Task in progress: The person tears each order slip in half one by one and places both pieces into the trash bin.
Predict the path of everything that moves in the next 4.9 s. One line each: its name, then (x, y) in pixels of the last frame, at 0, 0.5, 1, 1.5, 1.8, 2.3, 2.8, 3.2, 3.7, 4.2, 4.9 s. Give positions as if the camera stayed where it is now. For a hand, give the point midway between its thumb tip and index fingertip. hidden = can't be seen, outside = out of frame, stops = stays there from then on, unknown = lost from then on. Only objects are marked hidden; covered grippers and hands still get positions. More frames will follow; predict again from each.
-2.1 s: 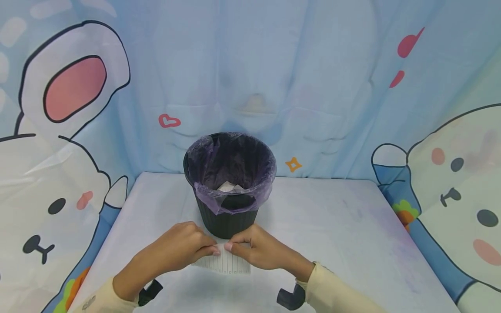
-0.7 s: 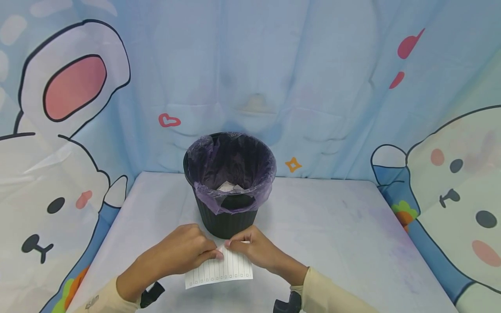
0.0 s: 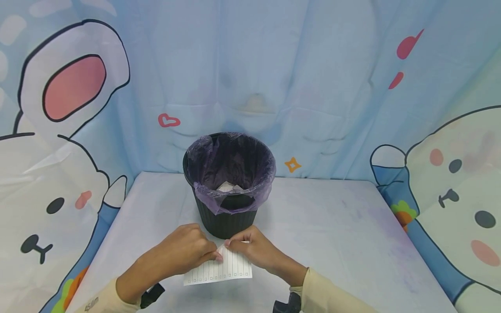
white lined order slip half: (236, 265) (236, 263) (236, 257) (237, 256) (237, 255) (237, 252) (238, 250) (239, 249) (240, 247) (241, 245) (242, 244)
white lined order slip half: (203, 272) (203, 269) (206, 264) (208, 262) (209, 261) (211, 260) hidden hidden hidden hidden hidden
right hand: (240, 247) (242, 246) (243, 242) (245, 240) (245, 239) (246, 238) (248, 237) (249, 236) (251, 235) stops

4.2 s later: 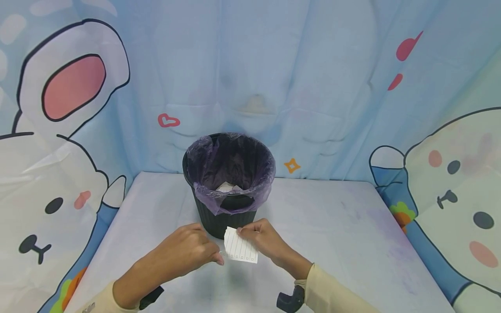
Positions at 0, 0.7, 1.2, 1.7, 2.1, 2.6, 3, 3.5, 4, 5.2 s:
white lined order slip half: (240, 246) (241, 244) (243, 243) (243, 243) (244, 242) (245, 243) (245, 242) (249, 241) (254, 241) (263, 200)
left hand: (230, 259) (230, 259) (231, 259) (231, 259) (230, 259) (231, 260) (232, 260) (231, 262) (233, 253) (221, 211)
right hand: (251, 234) (252, 233) (254, 233) (255, 232) (255, 232) (256, 231) (257, 232) (260, 230) (264, 226) (278, 187)

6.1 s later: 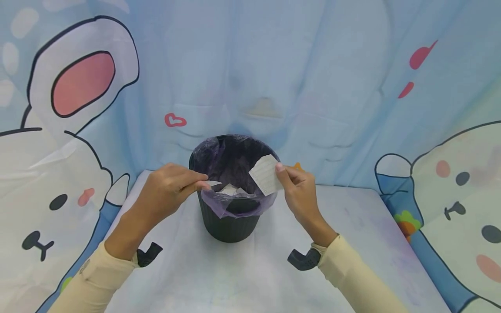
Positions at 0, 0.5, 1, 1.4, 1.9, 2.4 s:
white lined order slip half: (211, 183) (214, 173) (218, 174) (220, 174) (223, 180) hidden
left hand: (221, 183) (225, 174) (232, 172) (234, 172) stops

